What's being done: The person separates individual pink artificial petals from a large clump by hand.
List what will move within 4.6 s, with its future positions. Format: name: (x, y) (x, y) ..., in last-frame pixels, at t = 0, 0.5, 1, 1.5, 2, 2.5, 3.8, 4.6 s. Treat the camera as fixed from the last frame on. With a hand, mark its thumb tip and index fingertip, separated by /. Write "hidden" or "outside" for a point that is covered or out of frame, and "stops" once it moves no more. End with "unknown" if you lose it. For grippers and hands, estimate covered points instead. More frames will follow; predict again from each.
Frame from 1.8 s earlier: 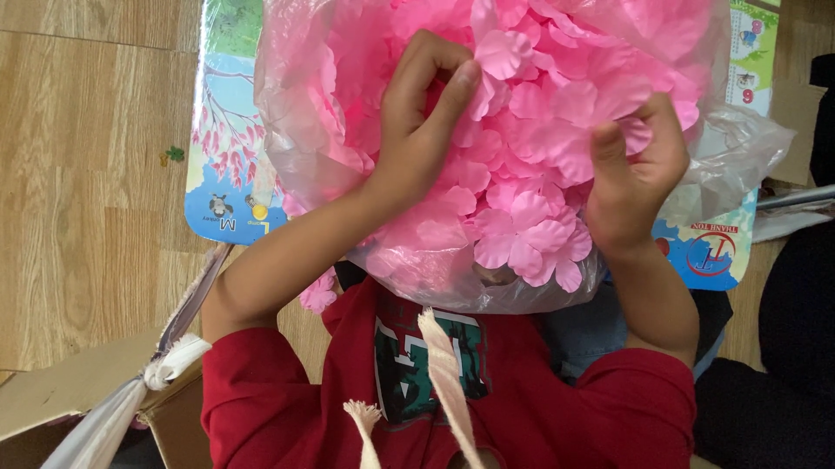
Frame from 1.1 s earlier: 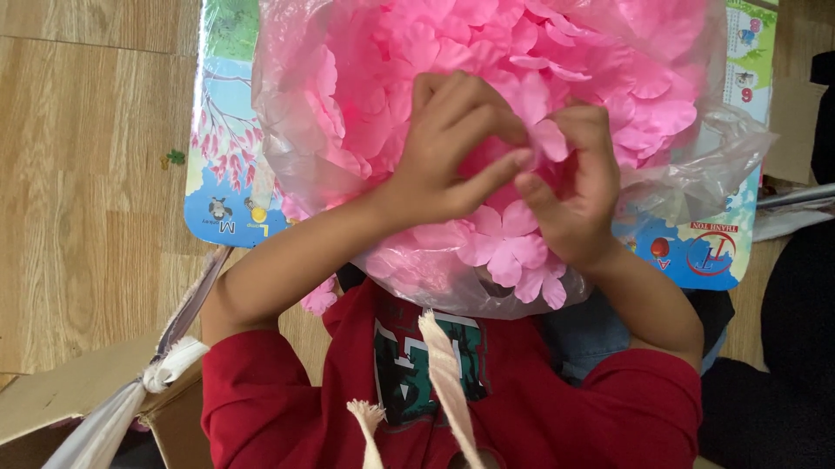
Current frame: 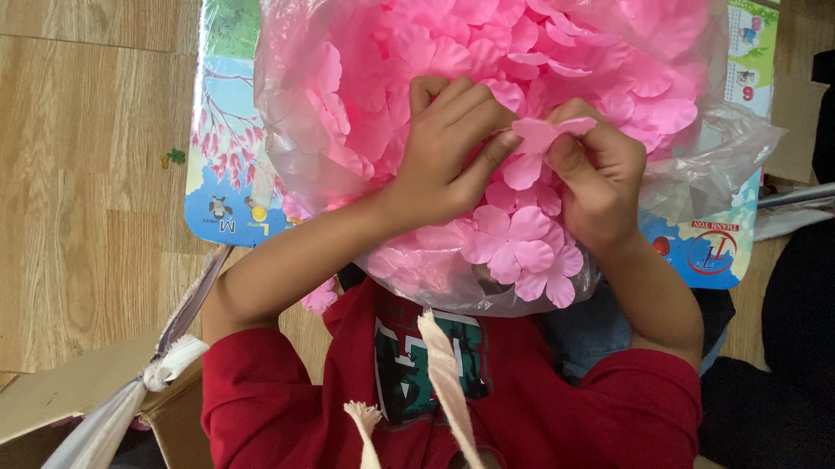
left hand: (516, 131)/(504, 141) (526, 132)/(511, 141) (524, 132)/(505, 142) (528, 139)/(510, 147) (532, 148)/(518, 150) (533, 143)/(521, 145) (538, 141)/(562, 89) (532, 148)/(548, 82)
right hand: (557, 137)/(549, 159) (560, 131)/(543, 139) (565, 136)/(556, 161) (562, 142)/(547, 143) (564, 146)/(549, 157) (569, 142)/(548, 142) (523, 149)/(538, 128) (591, 80)/(657, 45)

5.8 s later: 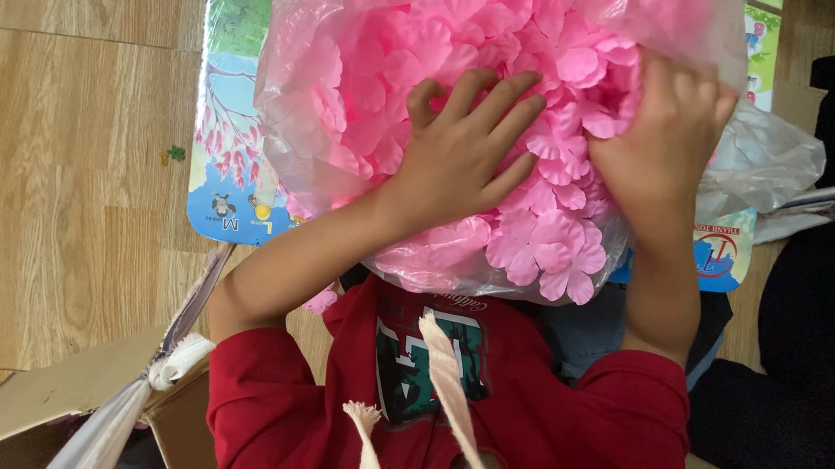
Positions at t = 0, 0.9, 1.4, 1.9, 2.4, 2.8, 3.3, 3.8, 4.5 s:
left hand: (533, 149)/(529, 104) (516, 130)/(532, 102) (536, 144)/(515, 134) (529, 293)/(499, 275) (540, 275)/(553, 249) (541, 240)/(537, 219) (501, 186)/(523, 189) (518, 176)/(530, 187) (548, 132)/(510, 153)
right hand: (575, 93)/(627, 55) (516, 277)/(498, 235) (529, 143)/(542, 140) (569, 81)/(604, 90) (587, 86)/(599, 94) (589, 93)/(597, 100) (588, 94)/(595, 97) (573, 132)/(606, 97) (583, 164)/(600, 69)

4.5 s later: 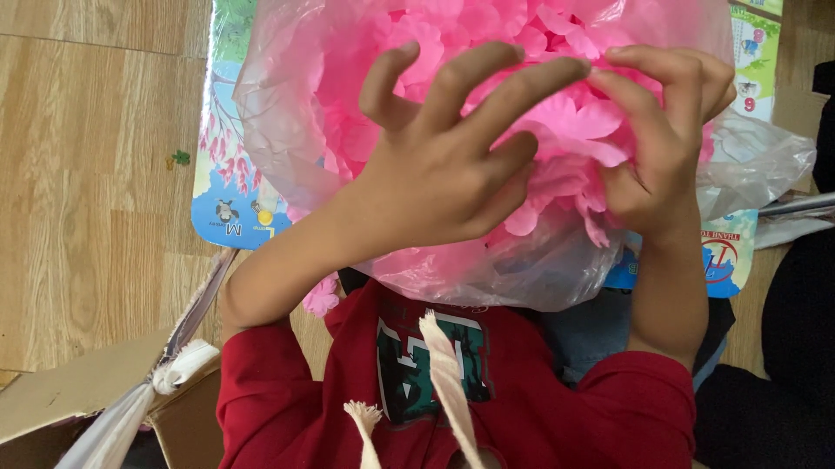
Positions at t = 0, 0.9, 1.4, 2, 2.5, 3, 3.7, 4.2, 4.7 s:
clear plastic bag of pink petals: (496, 141) (488, 144) (488, 144) (488, 144) (488, 144) (478, 146) (493, 161) (482, 150) (500, 143)
stack of deep pink petals: hidden (540, 123) (532, 111) (500, 130) (533, 121) (543, 177) (546, 172) (538, 109) (549, 131)
left hand: (536, 131)/(500, 152) (514, 101)/(498, 103) (504, 75)/(500, 78) (430, 107)/(438, 89) (472, 97)/(479, 91) (489, 145)/(489, 141) (491, 144)/(487, 138) (511, 84)/(503, 82) (525, 112)/(513, 111)
right hand: (571, 163)/(590, 69) (490, 203)/(498, 194) (495, 193)/(488, 178) (459, 284)/(478, 223) (459, 268)/(471, 267) (441, 360)/(446, 362) (549, 405)/(572, 361) (593, 203)/(619, 175) (533, 139)/(565, 125)

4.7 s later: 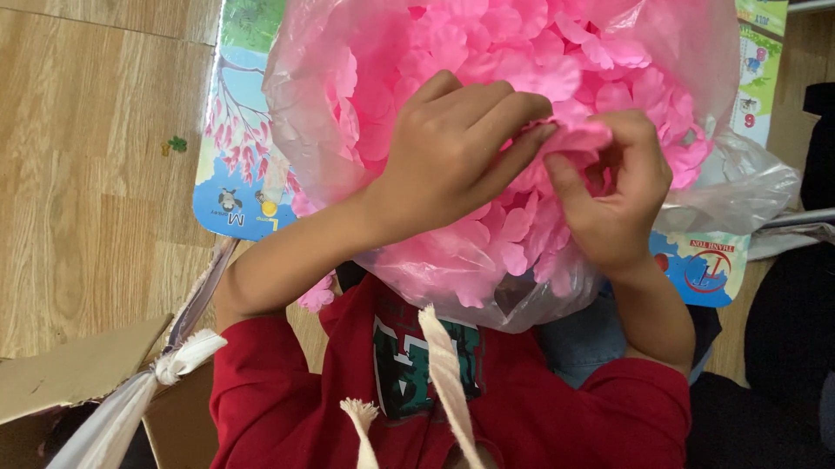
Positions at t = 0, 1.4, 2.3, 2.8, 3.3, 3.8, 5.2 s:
stack of deep pink petals: (569, 141) (576, 175) (554, 196) (557, 205) (558, 213) (555, 226) (614, 217)
pink fabric petal: hidden hidden (542, 93) (558, 136) (560, 119) (543, 162) (556, 121)
left hand: (551, 121)/(537, 119) (565, 180)/(538, 168) (522, 111)/(497, 68) (541, 157)/(525, 126) (550, 161)/(489, 167) (570, 205)/(519, 184) (518, 112)/(478, 30)
right hand: (549, 148)/(582, 136) (576, 178)/(604, 199) (567, 204)/(583, 200) (574, 213)/(589, 199) (574, 223)/(561, 196) (565, 228)/(565, 206) (647, 230)/(652, 209)

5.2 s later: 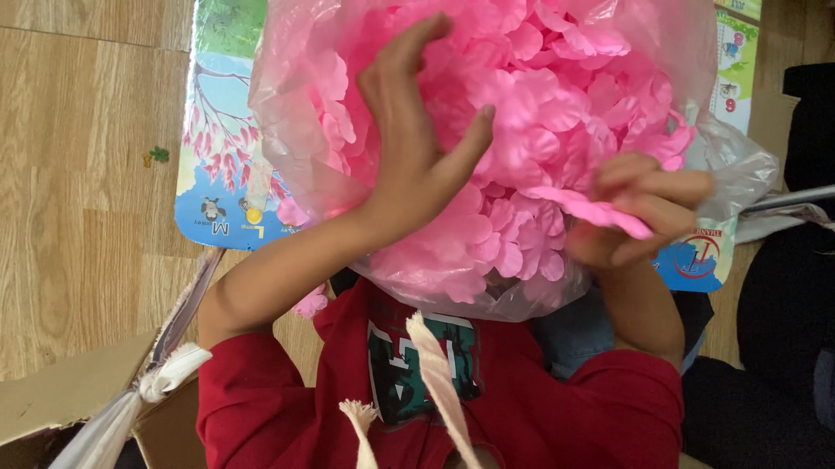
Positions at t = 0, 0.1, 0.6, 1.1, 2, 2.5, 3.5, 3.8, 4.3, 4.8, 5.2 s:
stack of deep pink petals: (587, 210) (562, 190) (555, 178) (556, 204) (520, 194) (526, 182) (514, 190) (493, 201) (540, 173) (543, 181) (556, 190)
pink fabric petal: hidden hidden hidden (552, 187) (503, 86) (506, 107) hidden hidden hidden hidden hidden
pink fabric petal: hidden hidden hidden hidden hidden hidden (488, 82) (512, 110) (512, 110) hidden hidden
left hand: (488, 110)/(441, 29) (484, 123)/(440, 67) (531, 164)/(516, 151) (541, 225)/(539, 174) (479, 102)/(454, 143) (476, 158)/(457, 183) (463, 88)/(465, 89) (463, 83)/(439, 34) (541, 186)/(531, 158) (529, 172)/(516, 153) (538, 186)/(538, 164)
right hand: (619, 221)/(624, 200) (579, 201)/(600, 192) (538, 198)/(606, 159) (561, 196)/(569, 195) (537, 190)/(546, 176) (525, 185)/(544, 156) (515, 196)/(537, 170) (505, 194)/(508, 167) (533, 185)/(551, 156) (518, 181)/(532, 179) (560, 184)/(564, 194)

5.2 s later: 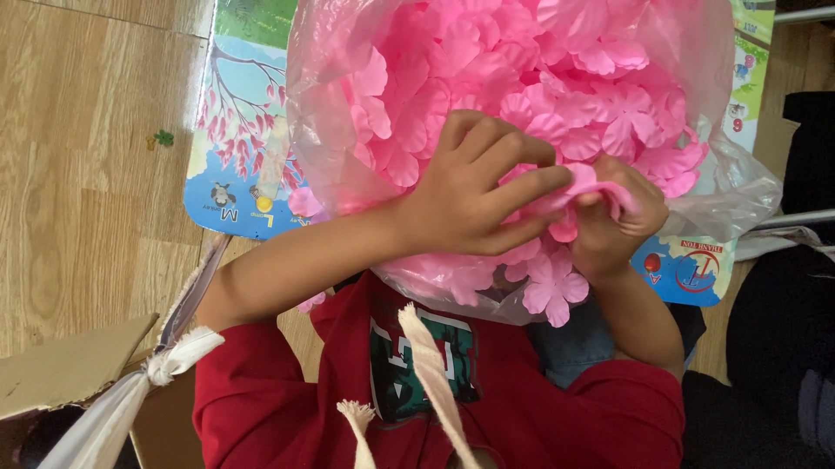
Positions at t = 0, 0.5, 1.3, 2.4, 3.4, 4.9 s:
stack of deep pink petals: (577, 201) (570, 189) (585, 195) (578, 188) (588, 191) (610, 162)
pink fabric petal: (569, 185) (492, 87) (497, 131) (454, 131) (444, 135) hidden
pink fabric petal: hidden hidden (598, 163) (567, 177) (582, 174) (564, 110)
left hand: (562, 196)/(565, 175) (497, 101)/(472, 142) (552, 195)/(542, 193) (552, 214)/(559, 182) (544, 176)/(563, 163) (549, 152)/(534, 78)
right hand: (581, 196)/(580, 205) (586, 190)/(580, 196) (560, 190)/(587, 200) (593, 177)/(594, 198) (561, 197)/(581, 202) (612, 160)/(634, 153)

